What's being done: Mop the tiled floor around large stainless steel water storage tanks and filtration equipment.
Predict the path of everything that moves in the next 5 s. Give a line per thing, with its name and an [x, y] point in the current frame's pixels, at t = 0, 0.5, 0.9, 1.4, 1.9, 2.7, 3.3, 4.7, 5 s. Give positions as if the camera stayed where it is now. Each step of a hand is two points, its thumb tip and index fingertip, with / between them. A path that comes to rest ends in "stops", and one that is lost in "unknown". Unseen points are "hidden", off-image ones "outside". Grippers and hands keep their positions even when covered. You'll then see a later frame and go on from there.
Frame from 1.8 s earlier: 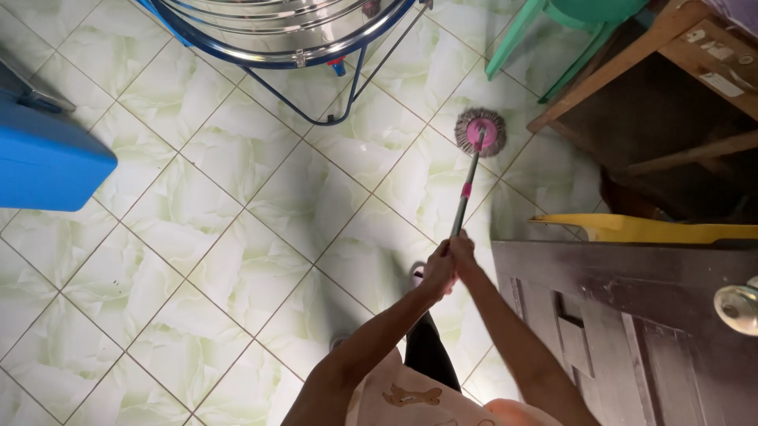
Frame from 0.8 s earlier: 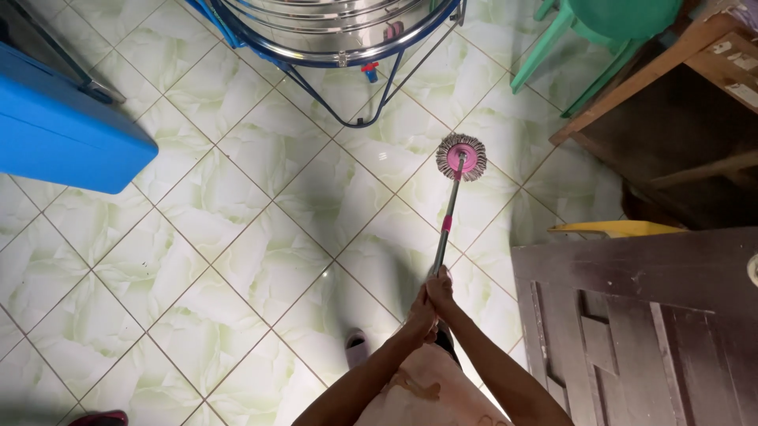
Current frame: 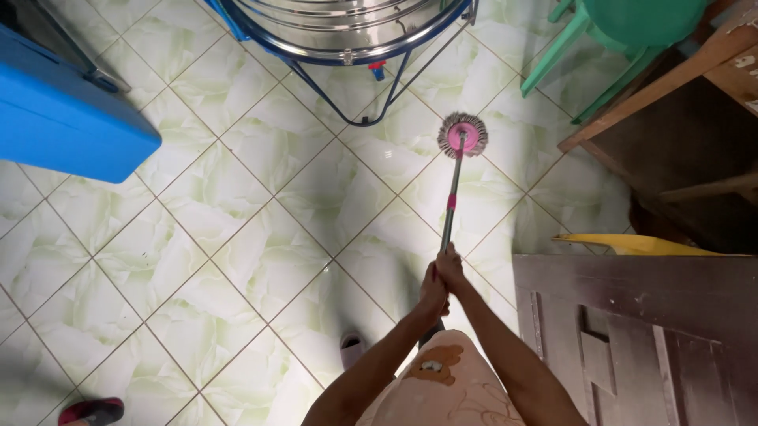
pink spin mop with metal handle: [451, 201] [417, 238] [410, 155] [411, 170] [378, 271] [376, 229] [369, 203] [368, 85] [367, 66]
left hand: [440, 269]/[443, 261] [416, 317]/[413, 305] [423, 219]/[420, 212] [416, 238]/[415, 229] [395, 362]/[389, 341] [383, 286]/[382, 278] [409, 247]/[409, 250] [384, 144]/[378, 139] [377, 123]/[373, 117]
right hand: [441, 250]/[444, 247] [419, 286]/[427, 271] [423, 210]/[426, 198] [419, 224]/[425, 210] [393, 324]/[397, 309] [399, 274]/[400, 282] [396, 277]/[397, 264] [385, 140]/[386, 136] [379, 121]/[380, 121]

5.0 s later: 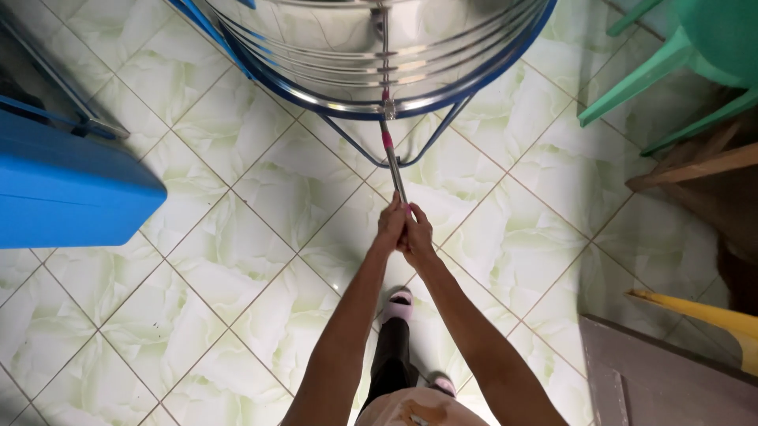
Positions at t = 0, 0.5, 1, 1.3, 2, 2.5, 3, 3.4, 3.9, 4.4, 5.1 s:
pink spin mop with metal handle: [387, 140] [388, 198] [384, 111] [382, 125] [391, 163] [400, 193] [405, 280] [405, 260] [408, 261] [409, 320] outside
left hand: [404, 205]/[398, 193] [397, 279]/[392, 263] [395, 179]/[390, 170] [401, 201]/[394, 191] [408, 238]/[398, 225] [414, 269]/[404, 252] [413, 358]/[411, 350] [412, 341]/[402, 319] [415, 337]/[407, 318] [437, 376]/[443, 374] outside
right hand: [407, 209]/[407, 203] [403, 288]/[403, 277] [402, 182]/[401, 172] [405, 205]/[407, 194] [412, 246]/[413, 237] [421, 280]/[420, 268] [420, 382]/[419, 362] [418, 354]/[417, 337] [421, 363]/[421, 344] outside/[448, 404] outside

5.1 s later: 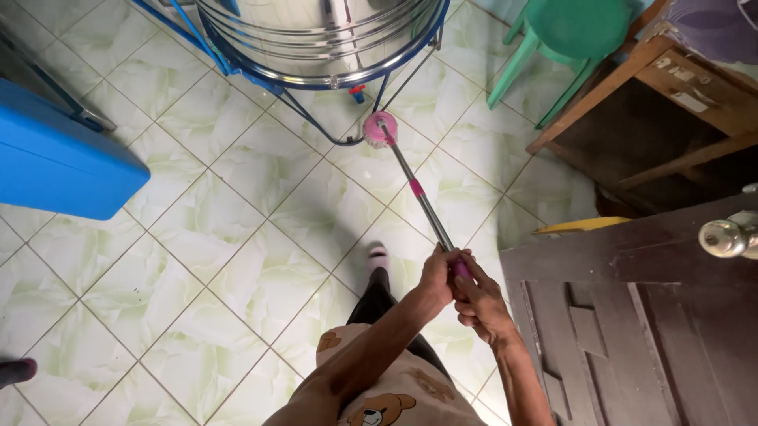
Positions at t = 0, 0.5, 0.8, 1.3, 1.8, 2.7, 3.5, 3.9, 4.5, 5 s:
pink spin mop with metal handle: [416, 188] [451, 131] [439, 92] [417, 75] [409, 52] [414, 33] [422, 35] [418, 57] [427, 82] [412, 157]
left hand: [455, 249]/[450, 241] [481, 196]/[479, 190] [466, 153]/[466, 149] [444, 119]/[444, 124] [437, 92]/[428, 97] [429, 75]/[421, 78] [437, 81]/[431, 85] [439, 106]/[430, 108] [445, 131]/[436, 133] [437, 186]/[439, 191]
right hand: [456, 278]/[459, 253] [481, 214]/[487, 193] [466, 165]/[471, 147] [446, 113]/[439, 111] [439, 87]/[432, 86] [430, 66]/[427, 66] [437, 79]/[435, 76] [440, 112]/[439, 108] [445, 136]/[444, 131] [433, 194]/[426, 193]

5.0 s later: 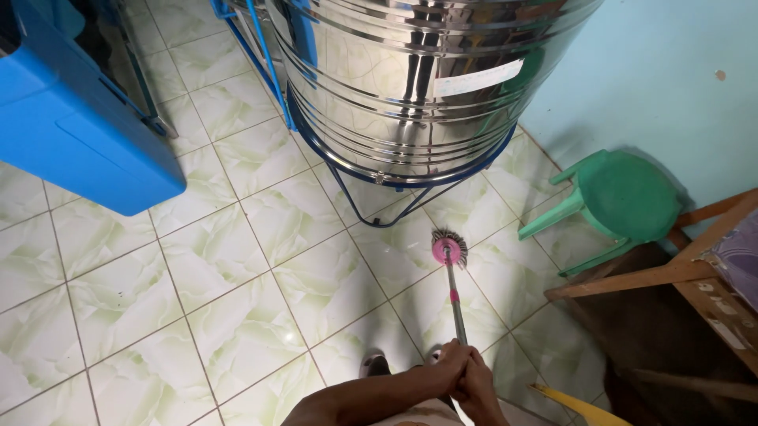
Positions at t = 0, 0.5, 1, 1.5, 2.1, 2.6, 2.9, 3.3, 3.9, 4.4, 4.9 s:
pink spin mop with metal handle: [455, 296] [469, 260] [471, 263] [443, 308] [427, 282] [419, 293] [391, 320] [331, 347] [260, 261] [253, 205] [249, 145]
left hand: [471, 338]/[471, 342] [483, 306]/[478, 308] [469, 312]/[472, 312] [456, 372]/[452, 362] [443, 339]/[442, 342] [435, 352]/[435, 352] [415, 391]/[410, 384] [372, 402]/[377, 395] [281, 309]/[287, 312] [268, 248]/[273, 250] [255, 189]/[256, 187]
right hand: [465, 350]/[457, 344] [475, 317]/[470, 310] [465, 322]/[463, 317] [459, 387]/[456, 370] [438, 350]/[434, 345] [430, 365]/[425, 356] [420, 401]/[419, 385] [371, 416]/[360, 405] [291, 300]/[287, 306] [268, 253]/[269, 247] [251, 192]/[254, 184]

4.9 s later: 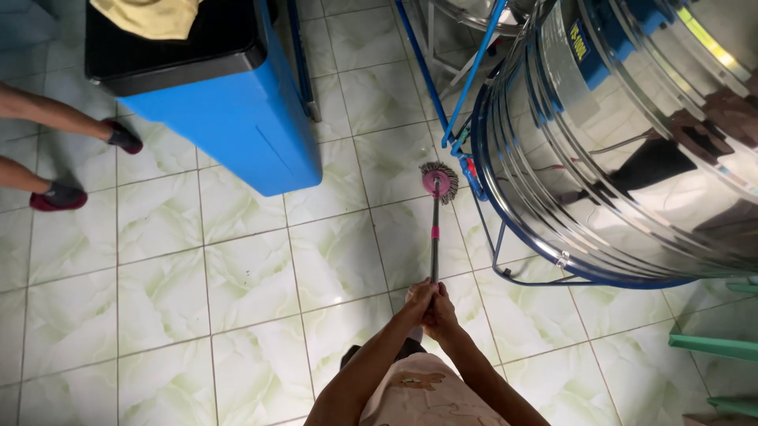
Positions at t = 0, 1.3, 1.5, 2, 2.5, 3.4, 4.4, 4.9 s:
pink spin mop with metal handle: [435, 233] [407, 180] [400, 175] [360, 146] [358, 86] [459, 66] [521, 44] [501, 37]
left hand: [435, 286]/[428, 275] [384, 231]/[385, 235] [370, 227]/[374, 233] [334, 195]/[336, 200] [328, 154]/[329, 160] [446, 110]/[444, 117] [491, 71]/[488, 87] [466, 56]/[461, 75]
right hand: [431, 289]/[433, 279] [372, 223]/[376, 218] [360, 222]/[370, 217] [328, 199]/[332, 195] [319, 158]/[327, 149] [443, 114]/[437, 112] [496, 83]/[492, 84] [470, 78]/[466, 78]

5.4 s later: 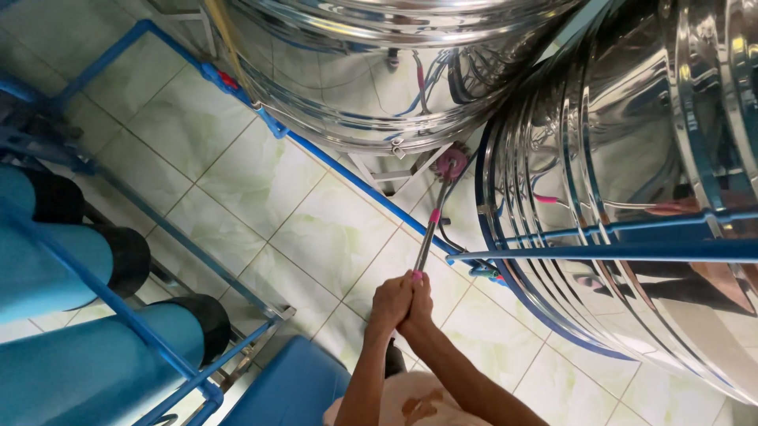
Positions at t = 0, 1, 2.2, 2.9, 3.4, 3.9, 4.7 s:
pink spin mop with metal handle: [436, 215] [432, 183] [420, 279] [417, 297] [410, 307] [430, 291] [417, 315]
left hand: [413, 268]/[415, 281] [425, 242]/[430, 238] [407, 358]/[409, 345] [387, 354]/[388, 341] [380, 365]/[384, 356] [410, 360]/[412, 345] [419, 403]/[417, 384]
right hand: [421, 271]/[417, 266] [433, 242]/[425, 241] [417, 347]/[415, 336] [392, 340]/[377, 340] [385, 348]/[371, 347] [415, 347]/[399, 352] [422, 380]/[410, 390]

